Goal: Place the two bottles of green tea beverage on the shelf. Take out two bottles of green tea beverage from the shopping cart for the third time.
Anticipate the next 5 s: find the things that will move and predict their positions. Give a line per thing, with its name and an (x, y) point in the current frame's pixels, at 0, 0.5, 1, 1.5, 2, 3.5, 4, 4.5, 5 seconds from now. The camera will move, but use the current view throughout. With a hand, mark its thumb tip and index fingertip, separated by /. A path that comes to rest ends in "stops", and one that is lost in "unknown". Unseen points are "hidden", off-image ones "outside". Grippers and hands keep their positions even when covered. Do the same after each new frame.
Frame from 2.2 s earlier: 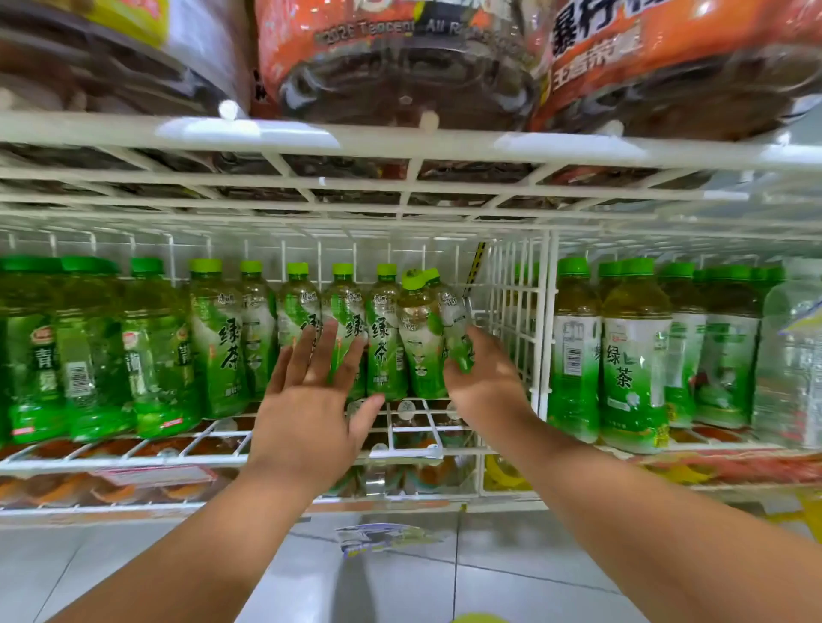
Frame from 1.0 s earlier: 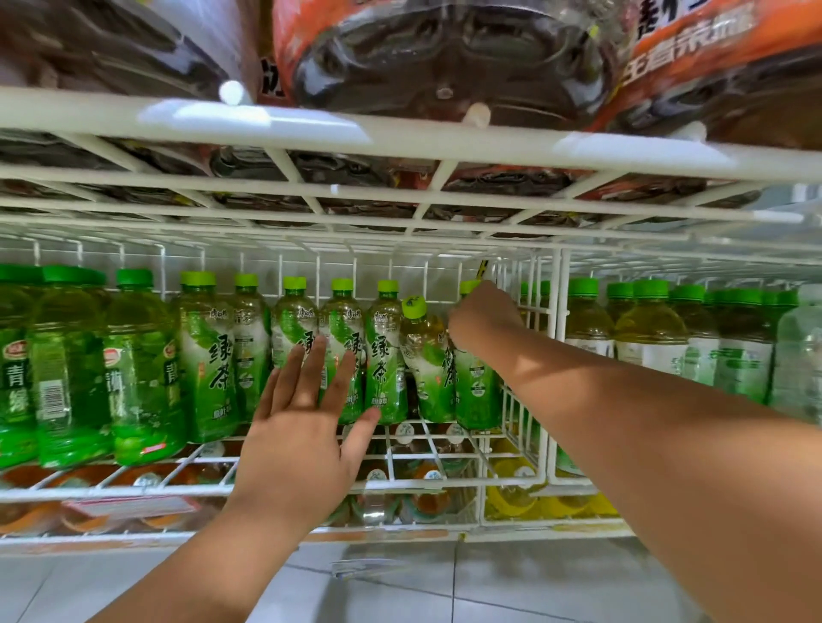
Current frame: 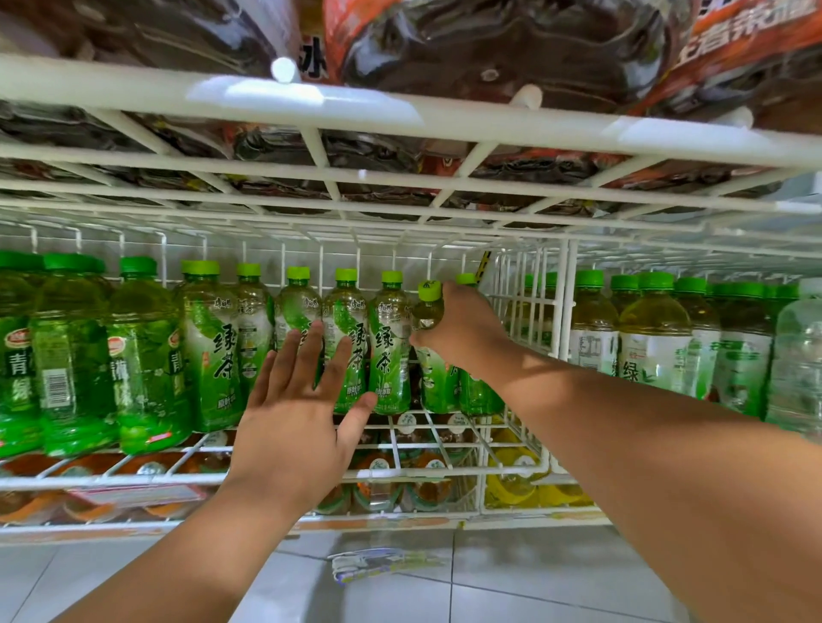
left hand: (369, 395)/(342, 341) (368, 395)/(341, 342) (365, 397)/(338, 339) (374, 400)/(335, 317) unknown
right hand: (408, 339)/(439, 301) (420, 333)/(453, 290) (420, 372)/(442, 301) (447, 396)/(457, 310) unknown

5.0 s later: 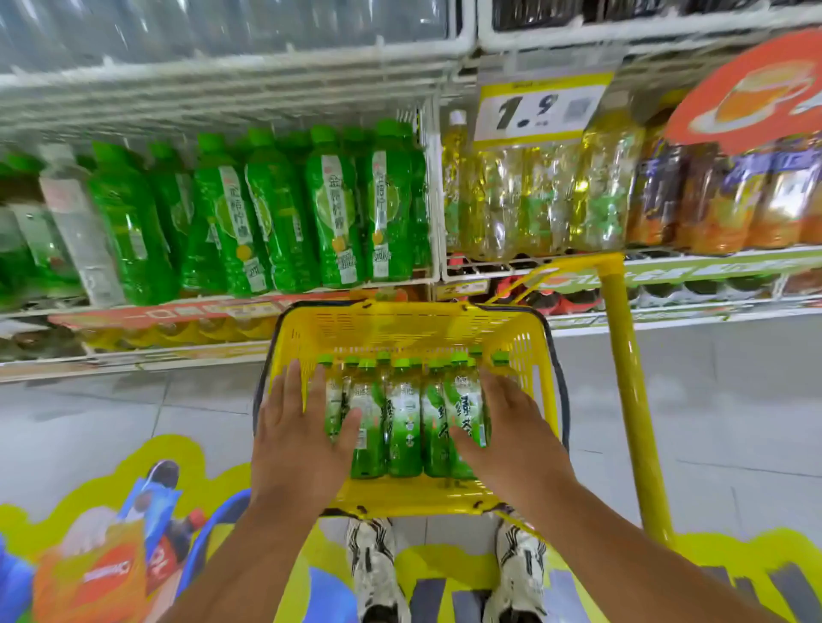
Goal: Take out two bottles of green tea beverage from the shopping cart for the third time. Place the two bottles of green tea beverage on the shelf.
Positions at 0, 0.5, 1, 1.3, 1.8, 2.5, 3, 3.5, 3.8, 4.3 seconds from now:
green tea bottle: (465, 405) (465, 405) (461, 400) (461, 401) (470, 399) (618, 352) hidden hidden hidden hidden
left hand: (356, 402)/(318, 363) (348, 416)/(317, 381) (337, 418)/(305, 393) (338, 422)/(309, 400) (342, 408)/(310, 386) (211, 387)/(99, 230) unknown
right hand: (454, 419)/(485, 357) (436, 416)/(476, 373) (444, 423)/(488, 381) (447, 425)/(489, 381) (450, 420)/(484, 383) (541, 418)/(638, 299) unknown

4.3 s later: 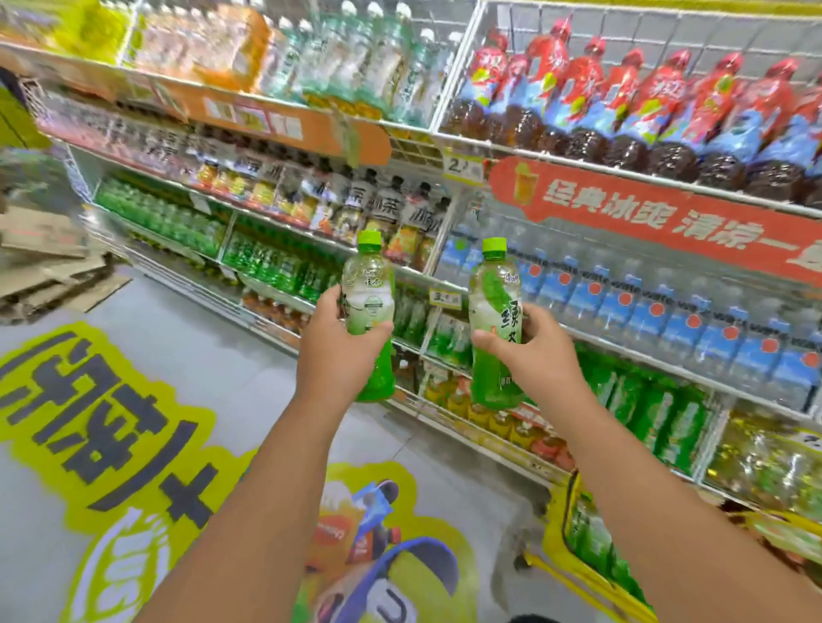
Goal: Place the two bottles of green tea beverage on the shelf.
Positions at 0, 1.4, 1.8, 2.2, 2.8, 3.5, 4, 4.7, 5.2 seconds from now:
green tea bottle: (369, 312) (270, 220) (281, 252) (315, 278) (355, 281) (364, 290) (363, 290) (340, 272) hidden
green tea bottle: (496, 321) (316, 234) (315, 269) (337, 299) (373, 293) (379, 299) (378, 298) (352, 278) hidden
left hand: (392, 317)/(350, 286) (273, 227)/(269, 209) (285, 262)/(281, 242) (321, 286)/(315, 267) (359, 287)/(353, 280) (367, 297)/(356, 285) (361, 300)/(356, 293) (328, 285)/(332, 269) (296, 247)/(305, 225)
right hand: (467, 329)/(493, 307) (300, 241)/(324, 235) (301, 276)/(321, 270) (327, 303)/(342, 297) (364, 293)/(384, 291) (368, 297)/(392, 297) (367, 298)/(390, 300) (344, 290)/(366, 284) (311, 244)/(345, 236)

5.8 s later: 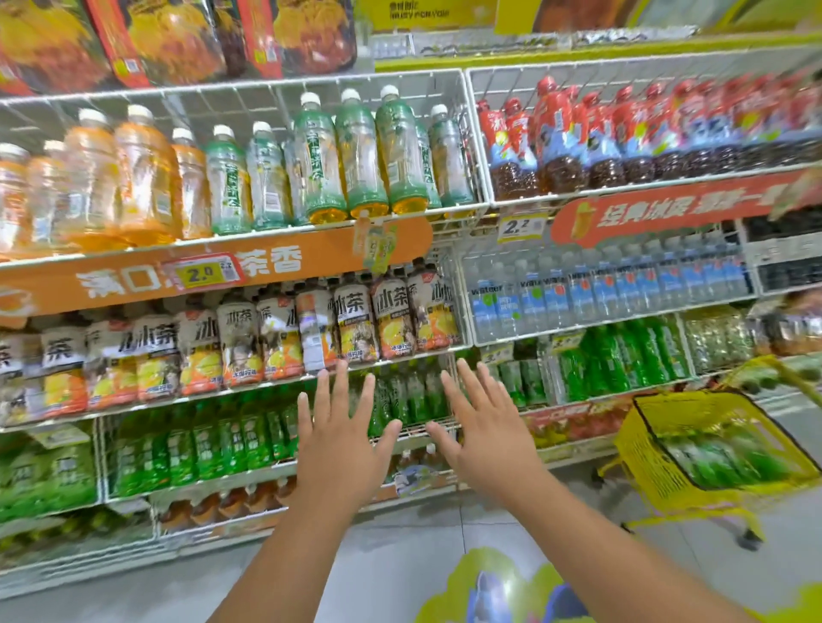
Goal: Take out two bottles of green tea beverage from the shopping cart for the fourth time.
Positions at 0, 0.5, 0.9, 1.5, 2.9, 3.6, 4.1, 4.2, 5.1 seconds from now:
green tea bottle: hidden hidden hidden hidden (788, 388) (692, 448) (667, 461) (664, 462) (704, 418)
green tea bottle: hidden hidden hidden hidden outside (752, 435) (740, 441) (738, 442) (769, 417)
left hand: (397, 418)/(368, 370) (514, 496)/(482, 433) (750, 549)/(679, 477) outside (797, 380)/(749, 369) (706, 451)/(670, 437) (683, 463)/(653, 461) (684, 464)/(653, 466) (723, 422)/(705, 424)
right hand: (431, 424)/(447, 371) (561, 489)/(580, 434) outside outside outside/(814, 367) (746, 434)/(746, 425) (741, 451)/(749, 441) (740, 454)/(749, 443) (772, 428)/(769, 421)

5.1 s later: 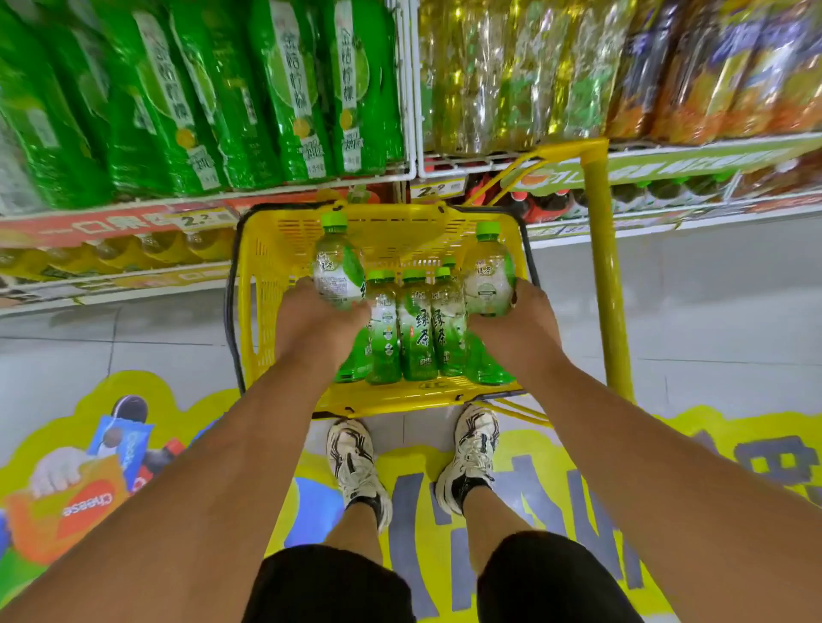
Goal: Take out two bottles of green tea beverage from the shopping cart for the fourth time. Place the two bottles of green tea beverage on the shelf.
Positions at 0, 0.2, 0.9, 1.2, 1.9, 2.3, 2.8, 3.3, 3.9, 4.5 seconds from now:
green tea bottle: (339, 285) (319, 254) hidden hidden hidden hidden hidden hidden hidden hidden
green tea bottle: (488, 293) (536, 282) hidden hidden hidden hidden hidden hidden hidden hidden
left hand: (369, 301)/(340, 297) (360, 275)/(319, 265) unknown
right hand: (471, 320)/(488, 299) (516, 309)/(535, 278) unknown

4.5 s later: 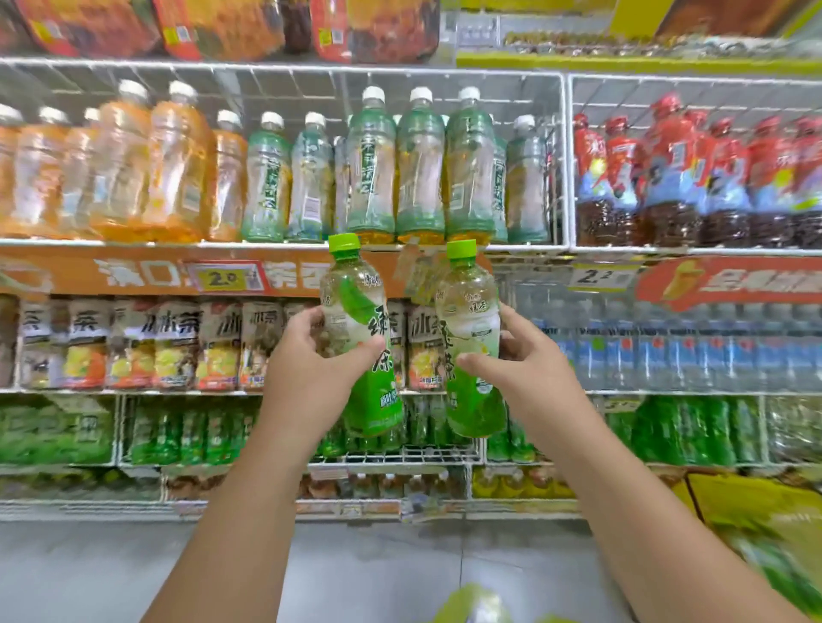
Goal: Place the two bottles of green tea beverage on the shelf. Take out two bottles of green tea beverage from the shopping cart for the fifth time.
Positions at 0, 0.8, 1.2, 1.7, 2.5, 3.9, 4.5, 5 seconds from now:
green tea bottle: (358, 334) (408, 432) (403, 458) (405, 443) (404, 415) (411, 415) hidden hidden
green tea bottle: (470, 338) (476, 430) (454, 462) (451, 450) (435, 414) (430, 416) hidden hidden
left hand: (393, 335)/(339, 307) (425, 444)/(398, 424) (414, 472)/(394, 452) (415, 448)/(397, 436) (414, 417)/(396, 410) (417, 426)/(402, 401) (442, 427)/(422, 394) (481, 359)/(457, 309)
right hand: (458, 356)/(478, 305) (468, 451)/(480, 414) (447, 481)/(457, 451) (444, 464)/(454, 446) (427, 422)/(434, 412) (422, 427)/(432, 404) (451, 423)/(462, 391) (477, 360)/(493, 322)

